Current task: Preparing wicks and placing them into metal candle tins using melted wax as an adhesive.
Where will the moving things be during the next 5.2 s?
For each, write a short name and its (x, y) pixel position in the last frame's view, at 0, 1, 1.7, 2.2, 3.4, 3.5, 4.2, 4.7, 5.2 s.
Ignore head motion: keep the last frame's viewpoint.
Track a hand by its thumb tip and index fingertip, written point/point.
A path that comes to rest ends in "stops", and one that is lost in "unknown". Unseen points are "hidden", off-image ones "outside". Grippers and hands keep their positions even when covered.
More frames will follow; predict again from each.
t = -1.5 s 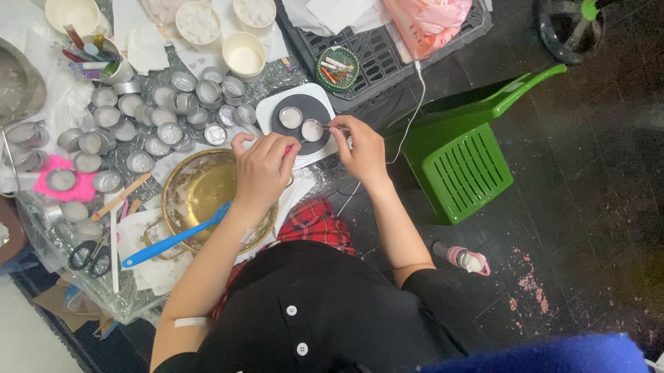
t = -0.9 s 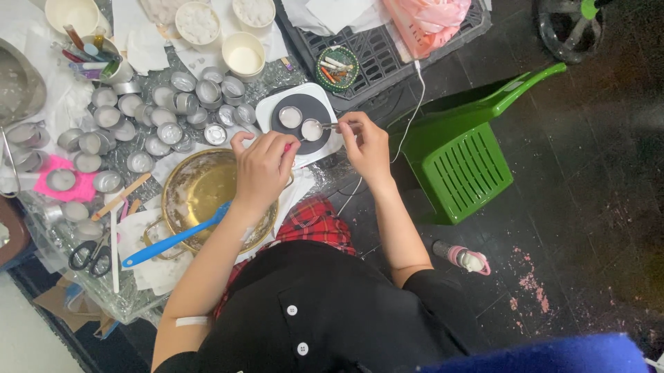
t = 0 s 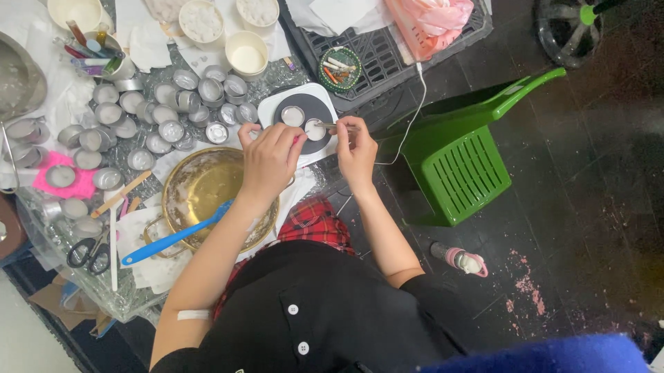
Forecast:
metal tweezers: (332, 126) (344, 132) (333, 138) (321, 136) (327, 130) (336, 133) (330, 131) (335, 134) (318, 114)
pink-handled needle tool: (297, 138) (296, 144) (297, 153) (285, 158) (195, 222) stops
left hand: (304, 137)/(300, 139) (305, 142)/(299, 143) (305, 152)/(300, 153) (295, 155)/(291, 154) (204, 212)/(206, 211) stops
right hand: (338, 124)/(339, 122) (351, 133)/(350, 130) (338, 135)/(338, 134) (325, 135)/(326, 133) (331, 130)/(332, 127) (340, 130)/(341, 129) (338, 128)/(338, 127) (339, 131)/(341, 131) (316, 117)/(317, 110)

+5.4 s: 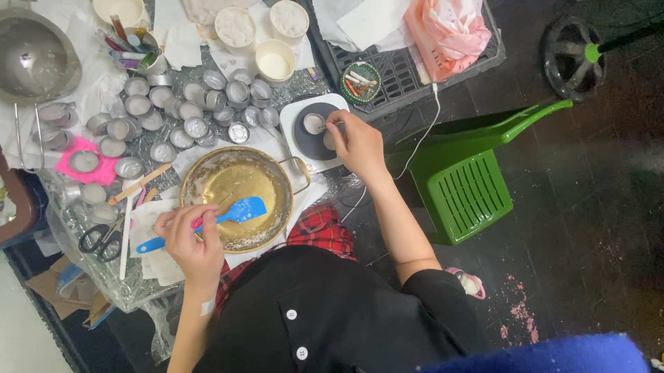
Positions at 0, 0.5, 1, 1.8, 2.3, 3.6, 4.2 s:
metal tweezers: (330, 123) (329, 120) (328, 128) (320, 147) (299, 183) (306, 186) (298, 180)
pink-handled needle tool: (201, 220) (196, 220) (194, 221) (184, 228) (172, 240) (185, 230) (182, 226)
small metal candle tin: (314, 123) (313, 123) (314, 123) (301, 140) (274, 191) (286, 187) (276, 183)
left hand: (211, 210)/(212, 209) (206, 209)/(207, 209) (204, 209)/(205, 209) (193, 216)/(194, 216) (181, 224)/(182, 226) (194, 217)/(193, 218) (191, 212)/(189, 212)
right hand: (329, 126)/(331, 122) (331, 120)/(332, 115) (332, 128)/(332, 123) (320, 145)/(321, 141) (310, 177)/(305, 179) (322, 181)/(315, 183) (314, 173)/(306, 175)

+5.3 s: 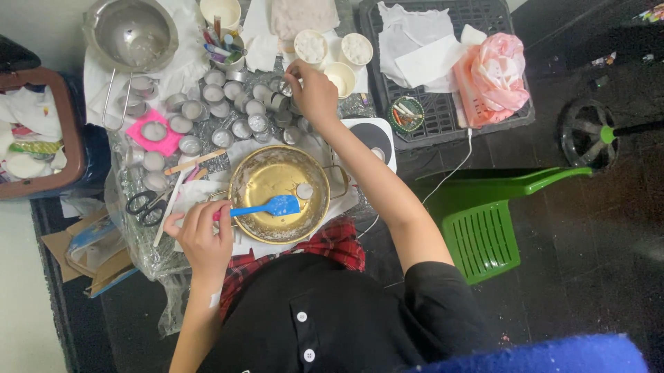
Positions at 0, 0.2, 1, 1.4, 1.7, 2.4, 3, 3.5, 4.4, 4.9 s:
metal tweezers: (294, 80) (320, 84) (395, 170) (396, 171) (394, 167) (394, 165) (396, 174) (393, 168) (394, 182) (392, 179)
pink-handled needle tool: (218, 214) (220, 216) (240, 214) (238, 215) stops
small metal candle tin: (378, 154) (379, 157) (384, 167) stops
left hand: (228, 205)/(226, 205) (231, 206)/(230, 206) (249, 206)/(248, 206) stops
right hand: (287, 76)/(291, 73) (323, 80)/(326, 76) (396, 170)/(399, 167) (399, 170)/(400, 166) (393, 167)/(395, 164) (394, 167)/(396, 163) (397, 173)/(398, 171) (394, 169)/(396, 164) (394, 183)/(400, 177) (390, 180)/(395, 175)

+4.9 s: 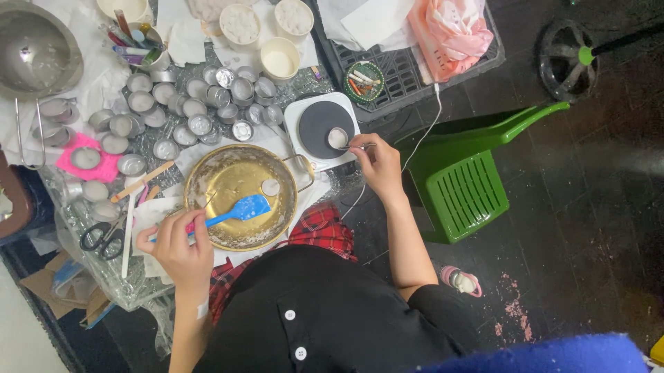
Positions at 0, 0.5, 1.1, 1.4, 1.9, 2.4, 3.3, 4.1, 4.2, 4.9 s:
metal tweezers: (355, 147) (354, 144) (350, 145) (349, 153) (303, 202) (300, 194) (300, 194) (269, 141) (262, 135) (255, 133)
pink-handled needle tool: (192, 225) (189, 226) (185, 228) (180, 229) (168, 234) (166, 234) (166, 236) stops
small metal candle tin: (337, 138) (337, 136) (334, 135) (329, 142) (284, 203) (285, 193) (285, 194) (255, 130) (247, 127) (244, 128)
left hand: (202, 213)/(201, 214) (198, 215)/(197, 214) (195, 216)/(193, 216) (189, 216)/(189, 217) (177, 218)/(176, 221) (174, 219)/(175, 220) (175, 221)/(173, 224) stops
right hand: (353, 148)/(357, 142) (351, 145)/(356, 141) (347, 146)/(352, 142) (346, 153)/(350, 150) (309, 201)/(309, 201) (312, 191)/(308, 196) (312, 190)/(311, 197) (268, 141)/(273, 137) (257, 136)/(263, 132) (248, 138)/(253, 130)

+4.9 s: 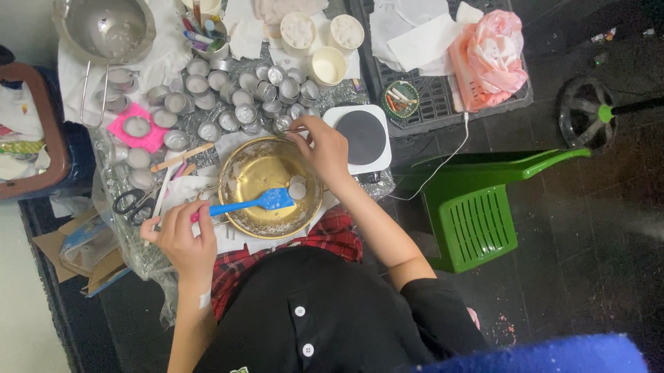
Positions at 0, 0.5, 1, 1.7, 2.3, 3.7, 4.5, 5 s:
metal tweezers: (296, 131) (385, 167) (259, 75) (246, 59) (398, 123) (396, 134) (393, 135) hidden
pink-handled needle tool: (195, 217) (217, 211) (210, 220) (191, 219) (220, 206) (218, 208) (217, 209) (211, 210)
small metal candle tin: (248, 81) (248, 81) (248, 81) (235, 76) (386, 141) stops
left hand: (206, 204)/(205, 205) (230, 198)/(227, 199) (220, 210)/(218, 209) (201, 207)/(200, 208) (229, 196)/(230, 194) (227, 199)/(226, 199) (228, 199)/(227, 199) (221, 200)/(221, 200)
right hand: (289, 134)/(295, 128) (384, 169)/(390, 164) (253, 77)/(257, 69) (243, 60)/(247, 55) (396, 126)/(399, 121) (387, 141)/(399, 136) (389, 137)/(396, 138) (345, 123)/(358, 118)

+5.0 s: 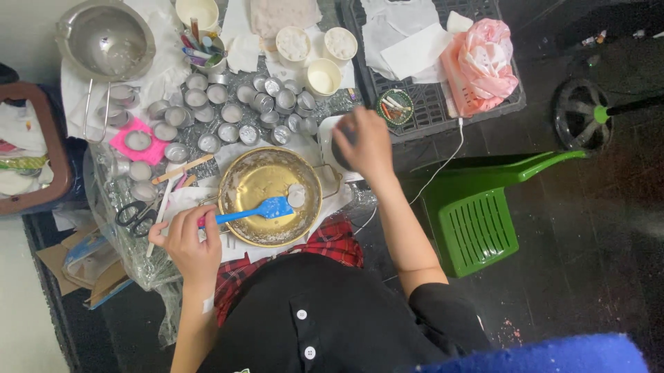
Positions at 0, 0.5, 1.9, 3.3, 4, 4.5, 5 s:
metal tweezers: hidden hidden (390, 146) (373, 173) (320, 182) (303, 193) (297, 196)
pink-handled needle tool: (202, 221) (192, 228) (223, 219) (229, 215) (255, 203) (260, 206) (264, 201)
small metal candle tin: (217, 93) (217, 88) (355, 151) stops
left hand: (212, 210)/(212, 210) (202, 217)/(201, 217) (234, 211)/(232, 209) (240, 208)/(238, 202) (249, 212)/(257, 201) (259, 210)/(263, 203) (259, 209)/(257, 204)
right hand: (335, 132)/(347, 127) (233, 103)/(227, 101) (390, 142)/(391, 144) (377, 171)/(371, 168) (330, 177)/(320, 178) (308, 188)/(304, 187) (303, 200)/(300, 197)

